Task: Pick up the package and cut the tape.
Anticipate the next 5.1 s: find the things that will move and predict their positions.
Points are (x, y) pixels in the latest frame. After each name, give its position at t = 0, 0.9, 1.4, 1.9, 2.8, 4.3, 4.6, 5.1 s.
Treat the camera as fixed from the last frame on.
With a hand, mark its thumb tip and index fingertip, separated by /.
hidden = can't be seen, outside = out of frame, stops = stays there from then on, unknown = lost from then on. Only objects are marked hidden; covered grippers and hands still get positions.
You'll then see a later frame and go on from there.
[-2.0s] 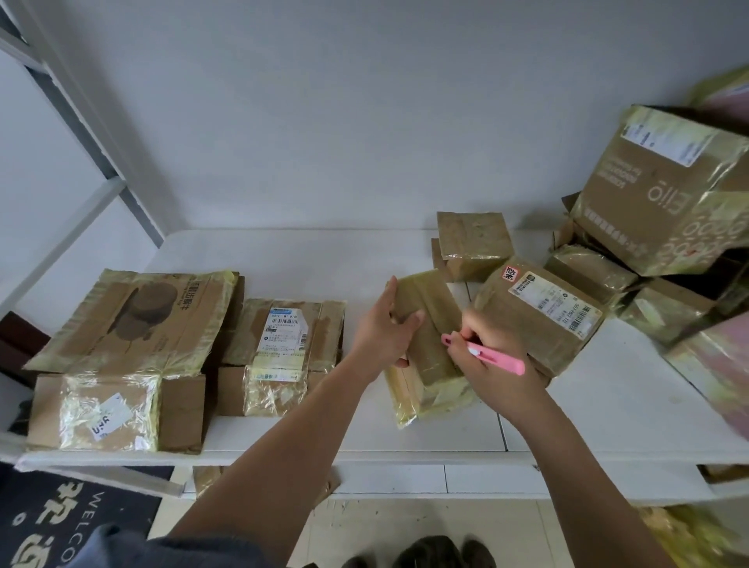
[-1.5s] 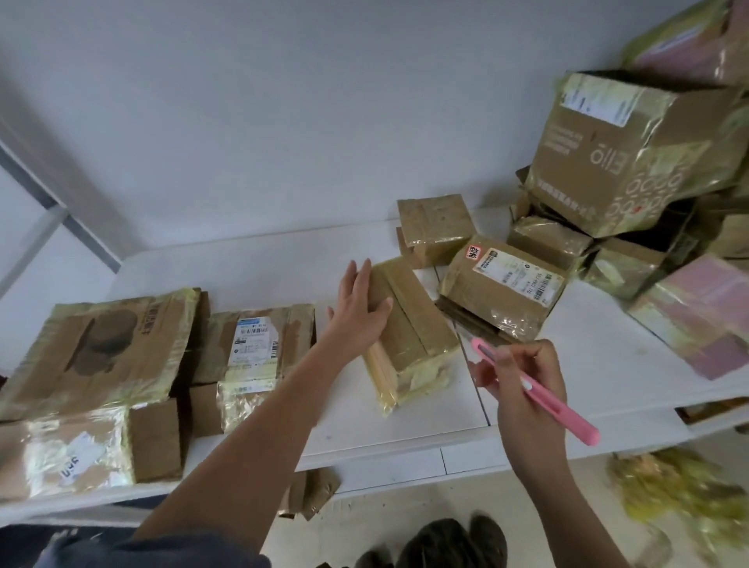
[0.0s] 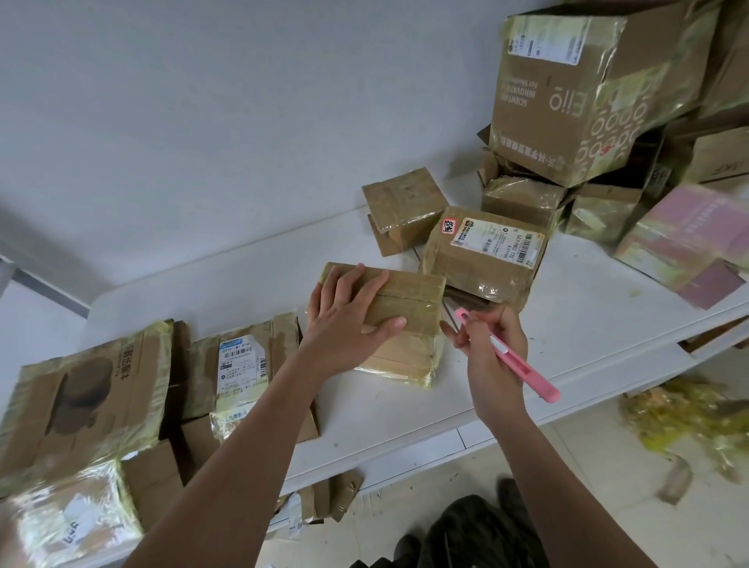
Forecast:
small taped cardboard box: (389, 321) (391, 327) (380, 329) (405, 339) (403, 343) (405, 339) stops
pink utility knife: (506, 354) (490, 307) (495, 364) (540, 330) (529, 346) (525, 328) (522, 324) (517, 312)
left hand: (402, 317)/(387, 269) (395, 323)/(388, 280) (421, 320)/(346, 287) (417, 357)/(423, 288) (429, 361)/(424, 296) (431, 349)/(421, 286) stops
right hand: (467, 316)/(475, 331) (458, 269)/(466, 276) (465, 312)/(470, 317) (490, 298)/(497, 307) (483, 309)/(490, 318) (478, 294)/(488, 302) (479, 291)/(488, 298) (477, 288)/(481, 295)

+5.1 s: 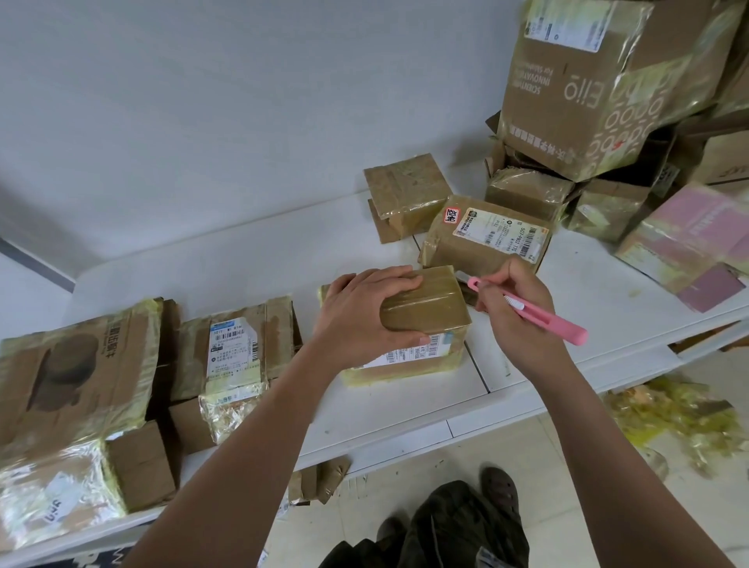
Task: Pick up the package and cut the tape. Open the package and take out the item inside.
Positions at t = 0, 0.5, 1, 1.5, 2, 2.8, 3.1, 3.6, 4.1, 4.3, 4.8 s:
small taped cardboard box: (400, 324) (401, 325) (399, 326) (396, 307) (358, 308) (357, 303) (363, 304) (361, 302) (376, 303) (382, 303) (397, 303)
pink utility knife: (524, 308) (544, 324) (561, 348) (528, 347) (511, 320) stops
left hand: (429, 335)/(421, 272) (431, 338)/(424, 274) (428, 341)/(422, 276) (405, 278)/(379, 244) (354, 280)/(310, 263) (343, 292)/(336, 312) (342, 290)/(336, 317) (337, 294)/(331, 313) (379, 292)/(336, 282) (364, 292)/(360, 297) (343, 283)/(350, 302)
right hand: (481, 281)/(485, 288) (486, 298)/(496, 308) (496, 324)/(509, 336) (542, 349)/(534, 330) (404, 289)/(398, 262) (343, 294)/(369, 247) (353, 292)/(373, 250) (396, 287)/(396, 245) (403, 308)/(408, 279) (411, 319)/(419, 297) (427, 261)/(432, 216)

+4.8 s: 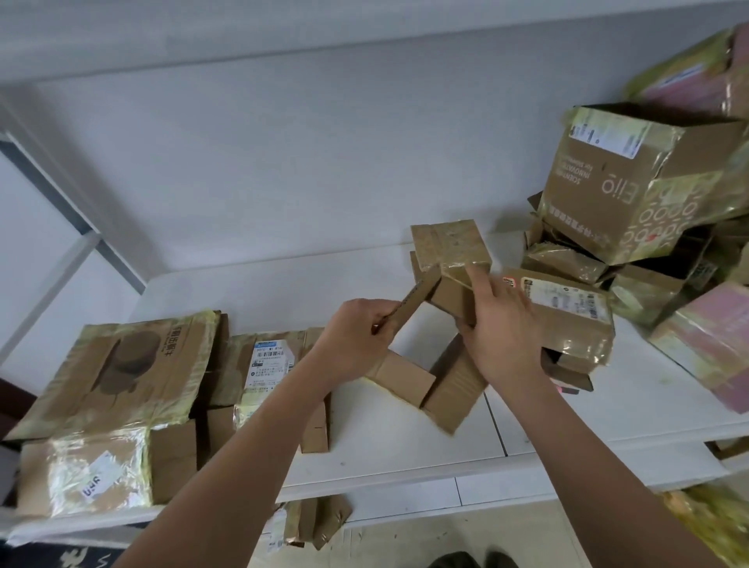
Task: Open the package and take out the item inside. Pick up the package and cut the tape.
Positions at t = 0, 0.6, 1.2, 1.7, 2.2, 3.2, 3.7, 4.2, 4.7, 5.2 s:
small taped cardboard box: (428, 349) (407, 311) (351, 319) (345, 324) (296, 389) (307, 392) (308, 394) (289, 373) stops
cardboard box with white label and red sticker: (557, 324) (557, 324) (557, 324) (557, 324) (557, 324) (557, 324) (557, 324) (557, 324) (554, 305) (488, 261)
left hand: (384, 323)/(389, 340) (352, 322)/(341, 286) (298, 338)/(293, 331) (281, 348)/(268, 348) (280, 423)/(272, 391) (311, 439)/(299, 357) (309, 439)/(297, 367) (392, 329)/(388, 318) (468, 332)/(458, 320) (436, 277)/(407, 270)
right hand: (460, 315)/(470, 277) (462, 292)/(468, 259) (452, 342)/(463, 288) (385, 327)/(394, 294) (323, 377)/(345, 354) (321, 398)/(326, 343) (323, 405)/(325, 367) (448, 345)/(435, 325) (547, 350)/(532, 304) (499, 282)/(482, 279)

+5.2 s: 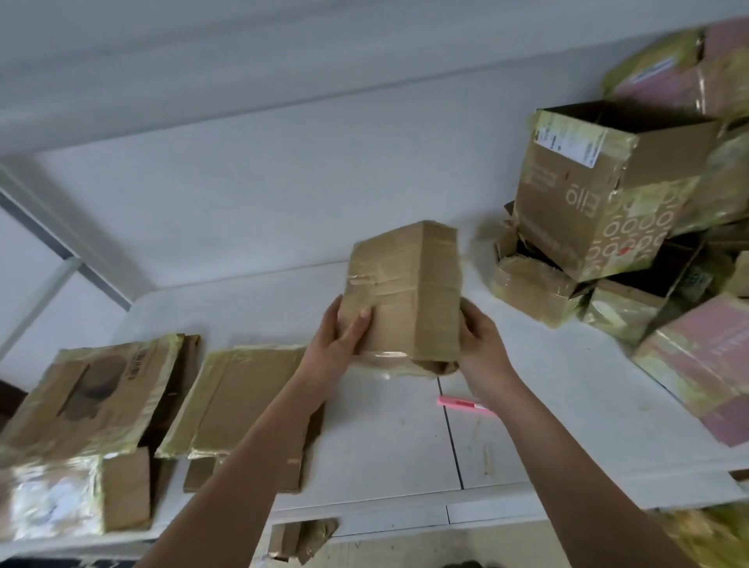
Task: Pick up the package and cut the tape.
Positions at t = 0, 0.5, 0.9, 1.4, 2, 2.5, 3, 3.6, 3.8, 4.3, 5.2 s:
pink utility knife: (468, 405) (471, 395) (566, 348) (510, 368) (446, 348) (455, 361) (563, 364) (576, 363) (572, 365) (556, 368) (573, 350)
cardboard box with white label and red sticker: (404, 296) (401, 371) (451, 391) (433, 387) (433, 393) (429, 391) (432, 387) (436, 389) (433, 389) (432, 389) (438, 390)
left hand: (369, 307)/(354, 294) (385, 369)/(375, 325) (427, 411)/(455, 365) (415, 385)/(405, 357) (424, 381)/(373, 352) (417, 386)/(371, 354) (417, 384)/(372, 354) (461, 379)/(443, 342) (469, 383)/(441, 346) (471, 390)/(440, 347) (488, 391)/(449, 353)
right hand: (445, 307)/(427, 304) (488, 405)/(487, 396) (553, 332)/(557, 339) (477, 354)/(471, 360) (418, 344)/(426, 351) (424, 357)/(444, 365) (524, 368)/(543, 384) (532, 356)/(529, 356) (525, 350)/(529, 356) (510, 350)/(518, 359) (521, 332)/(533, 343)

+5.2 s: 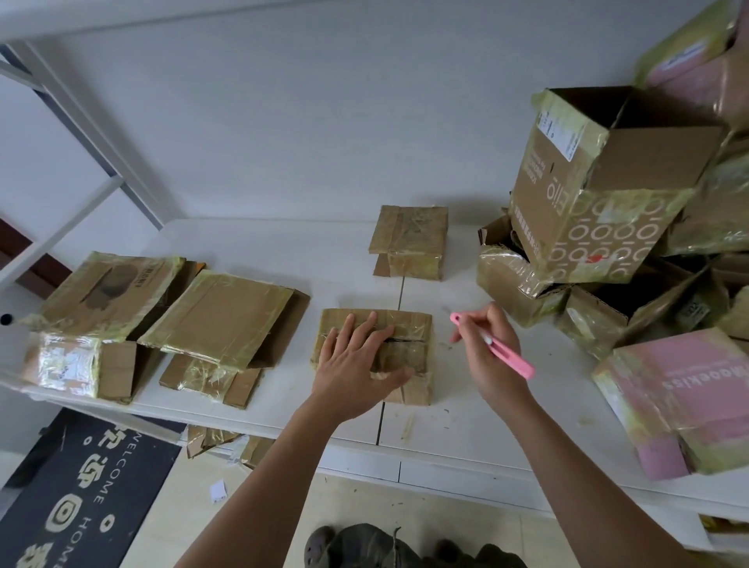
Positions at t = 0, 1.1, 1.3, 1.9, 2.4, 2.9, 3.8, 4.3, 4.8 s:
pink utility knife: (491, 343) (496, 361) (485, 342) (460, 327) (461, 327) (465, 360) (470, 340) (480, 355) (507, 370)
left hand: (410, 364)/(394, 323) (399, 378)/(403, 323) (400, 372)/(398, 323) (399, 371)/(398, 325) (398, 368)/(397, 324) (399, 367)/(397, 325) (399, 368)/(398, 328) (399, 371)/(399, 330) (405, 358)/(398, 320)
right hand: (460, 318)/(465, 330) (461, 335)/(464, 343) (449, 320)/(455, 330) (434, 312)/(439, 321) (433, 311)/(439, 320) (435, 344)/(441, 358) (439, 327)/(446, 337) (446, 339)/(456, 350) (487, 348)/(490, 349)

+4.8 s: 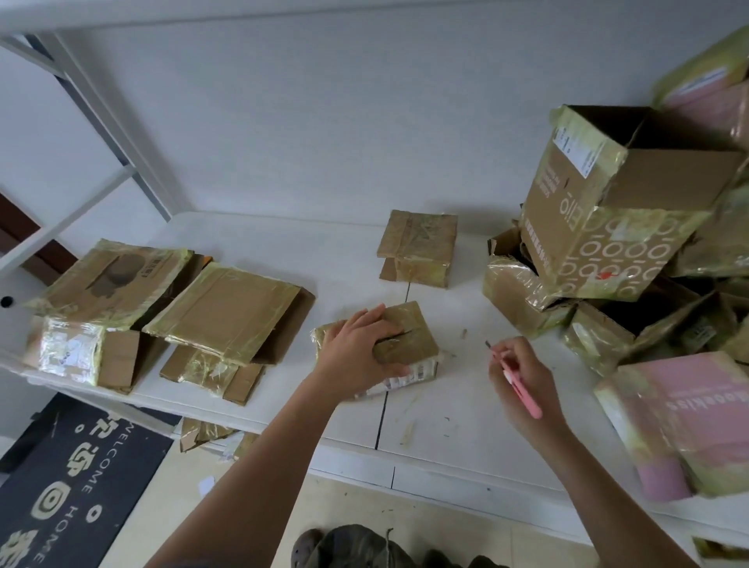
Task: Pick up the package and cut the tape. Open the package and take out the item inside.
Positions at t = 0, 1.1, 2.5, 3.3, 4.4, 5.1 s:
pink utility knife: (515, 382) (464, 385) stops
cardboard box with white label and red sticker: (377, 348) (358, 354) (375, 350) (397, 354) (404, 362) (406, 370)
left hand: (409, 364)/(404, 326) (339, 337)/(342, 338) (358, 357)/(361, 350) (346, 342)/(369, 291) (366, 333)/(377, 340) (382, 359)/(318, 313)
right hand: (492, 358)/(495, 360) (370, 341)/(394, 311) (384, 365)/(399, 320) (420, 358)/(429, 310) (422, 345)/(452, 332) (456, 331)/(453, 316)

